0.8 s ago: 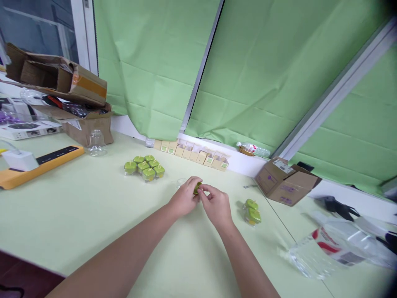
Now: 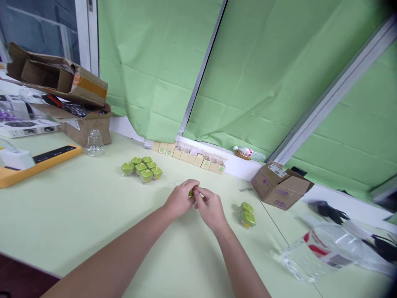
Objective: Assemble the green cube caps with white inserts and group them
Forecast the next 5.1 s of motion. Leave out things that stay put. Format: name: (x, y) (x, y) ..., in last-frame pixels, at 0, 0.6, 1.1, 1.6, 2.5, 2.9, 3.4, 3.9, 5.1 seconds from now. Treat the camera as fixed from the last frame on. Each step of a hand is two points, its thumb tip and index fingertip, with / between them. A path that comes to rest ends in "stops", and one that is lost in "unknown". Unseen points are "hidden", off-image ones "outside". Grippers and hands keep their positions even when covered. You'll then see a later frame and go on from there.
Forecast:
green cube cap: (192, 193) (194, 194) (197, 194) (208, 189) (202, 189) (195, 184) stops
white insert: (197, 199) (197, 199) (197, 199) (197, 199) (197, 199) (197, 199) (200, 191) (202, 186) (198, 185)
left hand: (192, 196)/(202, 186) (195, 197)/(204, 188) (196, 198)/(206, 189) (200, 196)/(205, 185) (201, 187)/(205, 191) (194, 180)/(194, 185) stops
right hand: (196, 192)/(190, 192) (196, 191)/(194, 189) (198, 191)/(203, 193) (206, 189)/(205, 192) (201, 186)/(206, 192) (212, 182)/(211, 189) (196, 192)/(198, 190) (201, 186)/(206, 183) (200, 190)/(200, 182)

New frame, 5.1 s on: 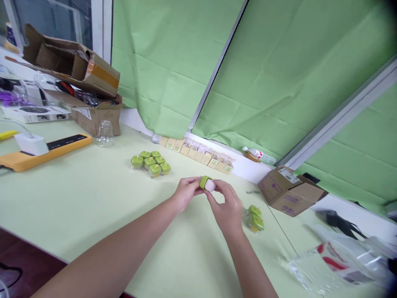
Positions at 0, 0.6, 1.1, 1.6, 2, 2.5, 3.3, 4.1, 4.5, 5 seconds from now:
green cube cap: (205, 183) (204, 184) (205, 183) (206, 183) (206, 185) (205, 188) (210, 200) (207, 196) (202, 197) (151, 185)
clear plastic cube base: hidden hidden hidden hidden hidden hidden hidden (204, 202) (201, 203) (150, 192)
left hand: (205, 177)/(209, 180) (206, 179)/(208, 181) (206, 181)/(209, 180) (207, 180)/(209, 180) (210, 183)/(210, 183) (208, 187)/(211, 185) (212, 190)/(210, 195) (209, 212)/(210, 190) (208, 207)/(210, 194) (159, 192)/(158, 182)
right hand: (212, 191)/(212, 183) (210, 192)/(209, 183) (206, 193)/(213, 178) (218, 187)/(223, 176) (218, 190)/(226, 180) (226, 189)/(229, 177) (213, 197)/(210, 191) (210, 191)/(209, 191) (205, 194)/(203, 195) (209, 192)/(206, 196)

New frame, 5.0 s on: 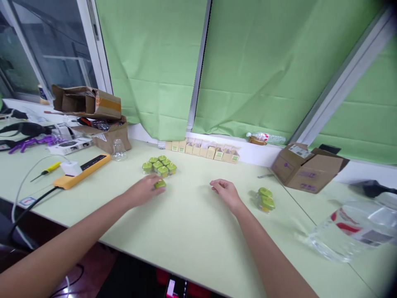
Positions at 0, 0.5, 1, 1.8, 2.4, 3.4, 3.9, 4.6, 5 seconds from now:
green cube cap: (160, 184) (150, 172) (146, 168) (149, 165) stops
clear plastic cube base: (160, 190) (150, 177) (146, 173) (149, 169) stops
green cube cap: (268, 202) (268, 202) (268, 202) (268, 202) (245, 197) (215, 192) (213, 190) (208, 188) (223, 186)
clear plastic cube base: (265, 209) (265, 209) (265, 209) (265, 209) (244, 204) (215, 197) (213, 195) (209, 193) (206, 188)
left hand: (167, 188)/(166, 181) (154, 177)/(152, 170) (151, 175)/(147, 168) (155, 171)/(151, 164) (219, 184)/(220, 183) (221, 201)/(217, 192) (221, 200)/(216, 192) (214, 200)/(212, 185) (212, 202)/(210, 185)
right hand: (212, 182)/(212, 186) (214, 183)/(213, 186) (215, 184)/(214, 187) (215, 185)/(214, 188) (258, 182)/(263, 181) (158, 281)/(159, 279) unknown

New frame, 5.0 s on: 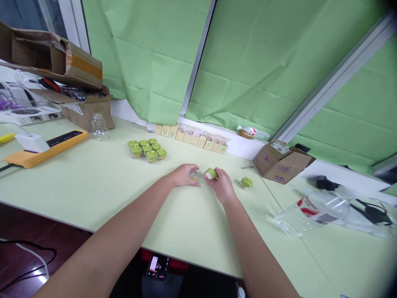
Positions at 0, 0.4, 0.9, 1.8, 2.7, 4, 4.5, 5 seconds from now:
green cube cap: (212, 173) (212, 170) (206, 171) hidden (206, 173) (203, 168) stops
left hand: (201, 188)/(200, 171) (199, 177)/(199, 165) (201, 176)/(211, 169) (203, 179)/(216, 169) (206, 180)/(213, 167) (204, 177)/(207, 164) (204, 177)/(207, 164) (202, 174)/(205, 161)
right hand: (214, 166)/(217, 170) (207, 168)/(209, 169) (203, 171)/(202, 170) (204, 174)/(204, 174) (212, 171)/(212, 173) unknown

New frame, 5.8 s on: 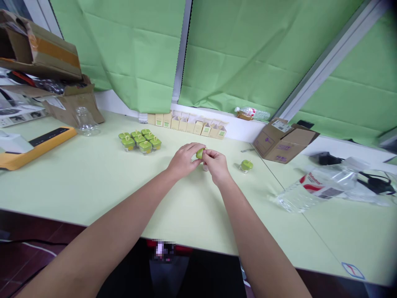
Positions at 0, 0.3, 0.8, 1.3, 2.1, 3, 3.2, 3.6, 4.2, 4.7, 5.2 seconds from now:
left hand: (200, 158)/(206, 148) (200, 159)/(207, 149) (199, 157)/(205, 147) (197, 156)/(198, 144) (198, 158)/(199, 146) (197, 161)/(202, 152) (197, 161)/(203, 153) (197, 161)/(203, 154) (201, 159)/(203, 148) (202, 154)/(204, 146) (201, 152)/(198, 153)
right hand: (201, 153)/(200, 154) (201, 154)/(201, 156) (200, 151)/(202, 154) (208, 149)/(209, 150) (200, 153)/(202, 152) (200, 158)/(197, 156) (200, 158)/(197, 156) (200, 158)/(197, 157) (201, 151)/(205, 150) stops

